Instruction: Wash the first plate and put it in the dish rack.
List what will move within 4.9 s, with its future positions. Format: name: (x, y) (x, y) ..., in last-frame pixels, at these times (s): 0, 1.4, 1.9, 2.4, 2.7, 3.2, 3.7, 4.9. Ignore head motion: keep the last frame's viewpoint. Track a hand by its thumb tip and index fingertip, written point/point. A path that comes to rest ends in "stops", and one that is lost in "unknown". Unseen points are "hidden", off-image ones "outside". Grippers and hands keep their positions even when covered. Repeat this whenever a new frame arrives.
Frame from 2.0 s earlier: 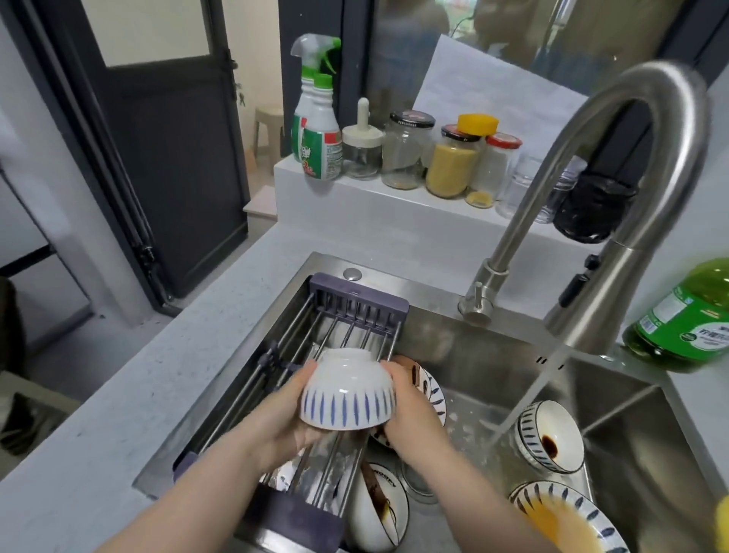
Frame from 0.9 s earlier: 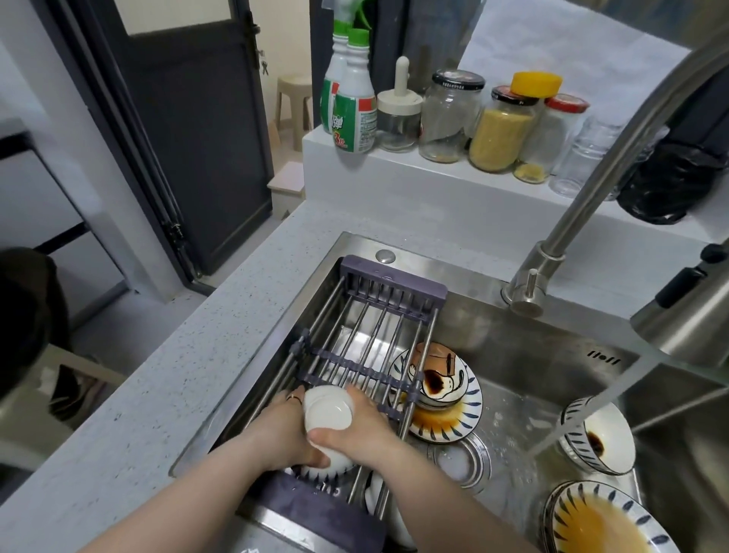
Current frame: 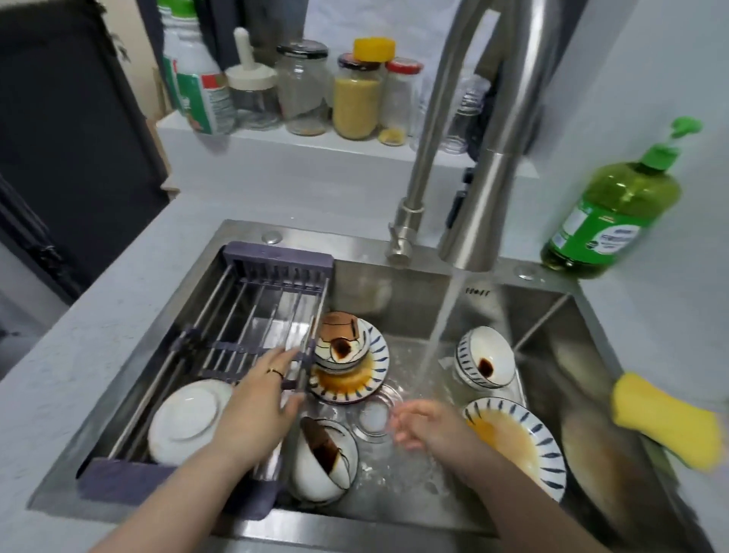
white plate with blue petal rim: (510, 449) (505, 470) (505, 441) (493, 440) (510, 417) (514, 407) (523, 405) (552, 404)
yellow and green sponge: (666, 420) (666, 420) (666, 420) (666, 420) (666, 420) (637, 402) (525, 387) (558, 358)
left hand: (303, 385)/(294, 334) (338, 381)/(321, 345) (331, 390)/(318, 361) (429, 436)/(415, 393) (467, 444)/(471, 430) (480, 445)/(491, 430) (491, 444)/(507, 434) (509, 448)/(531, 427)
right hand: (396, 418)/(383, 417) (537, 417)/(535, 415) (556, 409)/(549, 413) (557, 471)/(564, 444) (591, 397)/(583, 394) (639, 416)/(644, 381) (536, 365)/(546, 316) (581, 366)/(567, 312)

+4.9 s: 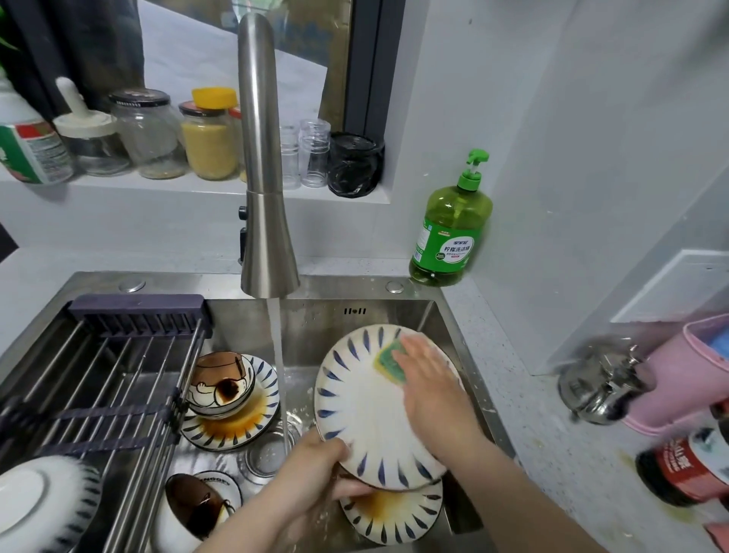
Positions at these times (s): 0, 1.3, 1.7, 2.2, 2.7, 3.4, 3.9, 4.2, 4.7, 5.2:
white plate with blue petal rim: (387, 406) (399, 407) (403, 407) (396, 410) (377, 396) (376, 399) (379, 401) (372, 387) (387, 376) (395, 386)
yellow and green sponge: (395, 361) hidden hidden (455, 346) (385, 384) (429, 327) (416, 334) (409, 373) (415, 408) (443, 453)
left hand: (350, 457)/(366, 431) (416, 470)/(390, 401) (355, 406)/(376, 400) (380, 431)/(377, 390) (367, 416)/(365, 387) (359, 426)/(363, 387) (365, 414)/(363, 380) (367, 395)/(360, 374) (380, 410)/(377, 423) (377, 426)/(351, 375)
right hand: (409, 365)/(393, 319) (401, 387)/(417, 356) (428, 384)/(429, 361) (450, 353)/(458, 327) (378, 413)/(366, 370) (427, 321)/(416, 302) (425, 339)/(418, 305) (410, 400)/(396, 358) (429, 332)/(391, 347) (444, 406)/(429, 387)

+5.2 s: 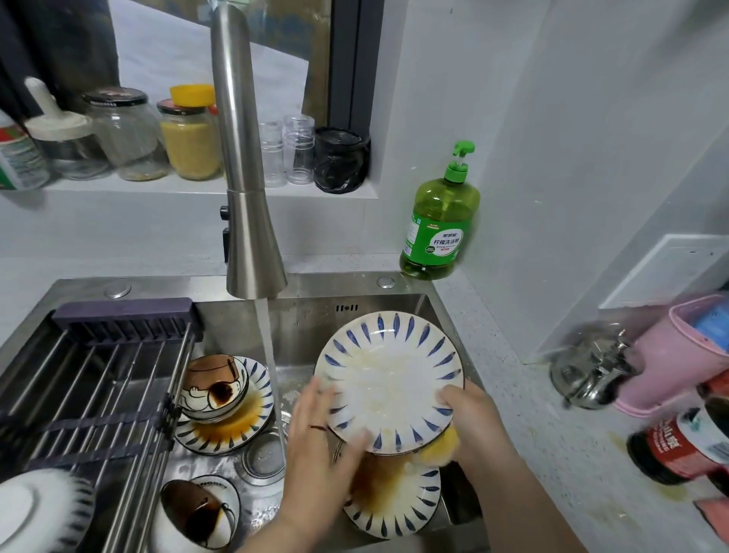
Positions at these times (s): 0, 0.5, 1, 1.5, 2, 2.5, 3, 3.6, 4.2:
white plate with blue petal rim: (388, 382) (383, 409) (364, 419) (315, 419) (269, 385) (263, 379) (264, 368) (262, 381) (270, 399)
yellow and green sponge: (439, 446) (466, 437) (503, 389) stops
left hand: (371, 423)/(344, 373) (332, 406)/(347, 411) (325, 413)/(330, 422) (271, 415)/(283, 426) (253, 429)/(265, 420) (239, 434)/(240, 426) (237, 425)/(247, 407) (240, 434)/(247, 409) (234, 440)/(247, 416)
right hand: (438, 399)/(422, 381) (449, 376)/(446, 381) (506, 362)/(513, 346) (359, 415)/(354, 423) (304, 422)/(296, 422) (306, 406)/(294, 407) (302, 396)/(300, 386) (301, 417)/(295, 408) (328, 389)/(322, 382)

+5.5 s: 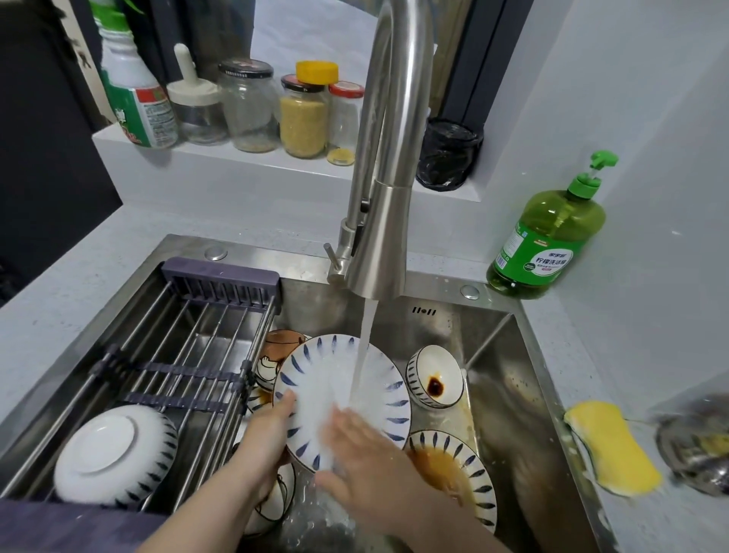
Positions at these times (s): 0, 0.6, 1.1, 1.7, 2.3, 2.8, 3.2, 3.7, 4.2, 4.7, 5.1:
white plate with blue petal rim: (342, 401) (355, 405) (380, 404) (388, 408) (377, 389) (363, 408) (354, 379) (342, 364) (365, 400) (346, 379) (340, 383)
left hand: (295, 389)/(317, 399) (313, 362)/(332, 393) (322, 324)/(332, 359) (343, 339)/(355, 372) (357, 393)/(360, 376) (346, 402)/(354, 385) (323, 360)/(328, 348) (314, 349)/(332, 353) (342, 380)/(352, 371) (317, 360)/(334, 363) (314, 364)/(327, 367)
right hand: (306, 463)/(314, 405) (367, 425)/(363, 410) (419, 389)/(394, 369) (418, 395)/(398, 376) (395, 311)/(395, 310) (343, 330)/(331, 316) (415, 334)/(405, 325) (338, 388)/(337, 366) (372, 342)/(397, 301) (315, 412)/(335, 365) (320, 440)/(334, 401)

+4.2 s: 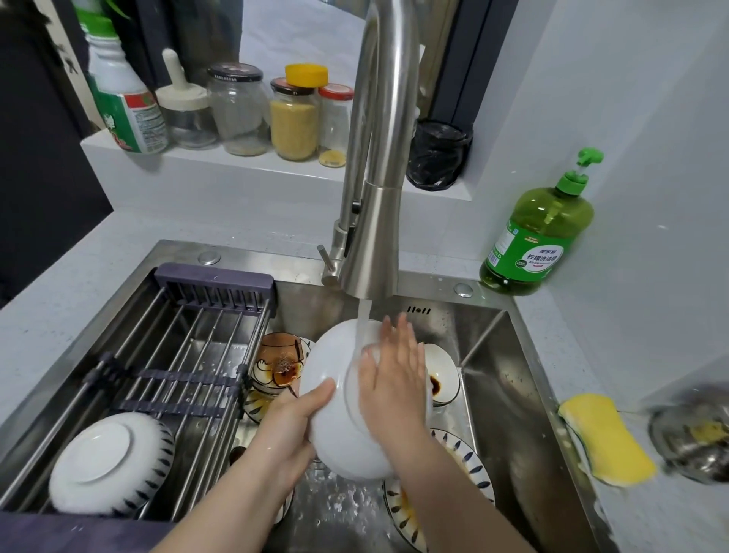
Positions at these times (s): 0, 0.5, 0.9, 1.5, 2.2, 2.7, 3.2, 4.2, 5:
white plate with blue petal rim: (362, 399) (343, 379) (337, 383) (362, 404) (381, 376) (354, 391) (352, 374) (350, 412) (242, 389)
left hand: (339, 380)/(349, 371) (313, 361)/(330, 363) (310, 365)/(323, 368) (389, 455)/(388, 464) (331, 406)/(324, 410) (316, 415)/(320, 411) (324, 410)/(329, 398) (306, 421)/(313, 406) (201, 422)/(208, 403)
right hand: (367, 342)/(391, 301) (312, 413)/(331, 365) (318, 440)/(331, 401) (402, 422)/(389, 400) (402, 412)/(403, 377) (387, 431)/(382, 433) (392, 393)/(383, 393) (398, 428)/(395, 439) (297, 388)/(284, 356)

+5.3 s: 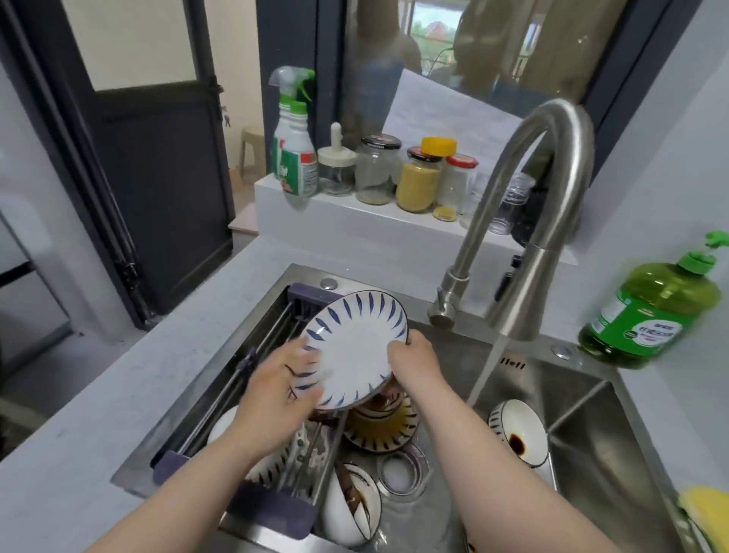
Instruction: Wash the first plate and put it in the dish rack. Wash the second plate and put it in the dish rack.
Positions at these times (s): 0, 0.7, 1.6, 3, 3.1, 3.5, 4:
white plate with blue petal rim: (349, 350) (266, 310) (260, 318) (307, 333) stops
white plate with blue petal rim: (517, 550) (517, 550) (517, 550) outside (511, 551) (511, 536) (519, 513)
left hand: (330, 376)/(321, 334) (265, 334)/(270, 327) (253, 331)/(228, 295) (375, 445)/(370, 395) (376, 444)/(369, 398) (380, 444)/(370, 397) (379, 443)/(369, 405)
right hand: (394, 347)/(384, 341) (292, 306)/(292, 300) (262, 353)/(282, 332) outside (566, 550)/outside (564, 543)/(560, 551) (584, 512)/(589, 540)

